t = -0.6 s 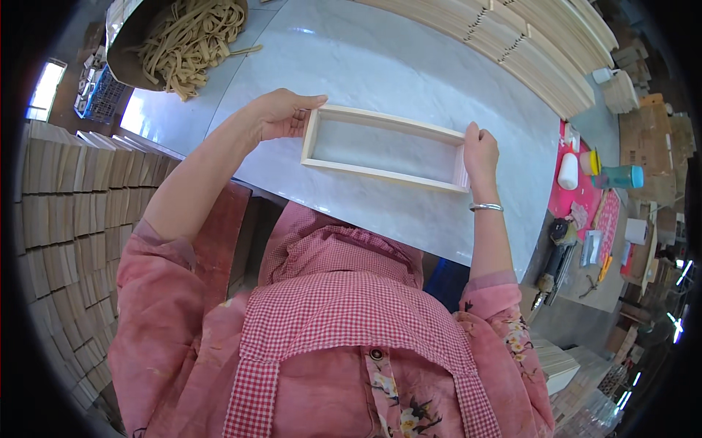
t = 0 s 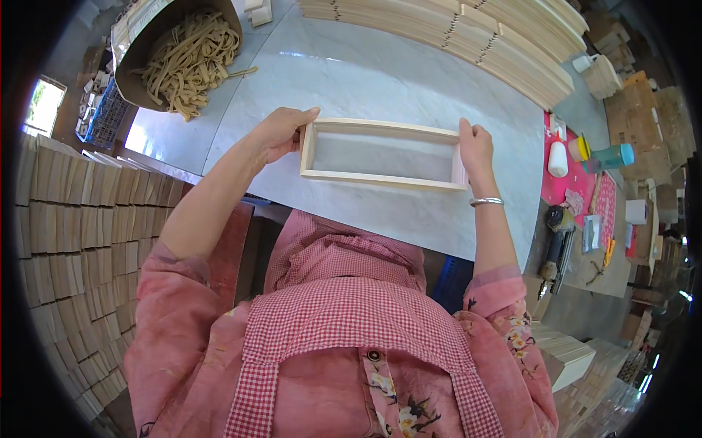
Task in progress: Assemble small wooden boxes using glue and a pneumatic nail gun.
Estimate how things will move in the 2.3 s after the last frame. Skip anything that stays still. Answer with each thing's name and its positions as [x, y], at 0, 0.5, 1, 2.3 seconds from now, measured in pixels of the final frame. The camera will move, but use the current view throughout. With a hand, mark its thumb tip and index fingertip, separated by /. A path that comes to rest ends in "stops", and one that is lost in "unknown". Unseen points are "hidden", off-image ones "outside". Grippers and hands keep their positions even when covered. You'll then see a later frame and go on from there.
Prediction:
rectangular wooden box frame: [384, 153] [399, 131] [395, 155] [387, 150]
white glue bottle with red nozzle: [557, 158] [557, 158] [557, 158] [468, 166]
left hand: [316, 110]/[317, 123] [308, 128]/[304, 119] [311, 169]/[312, 164] [398, 197]/[408, 177]
right hand: [465, 122]/[464, 141] [488, 168]/[494, 161] [502, 199]/[505, 196] [482, 173]/[494, 158]

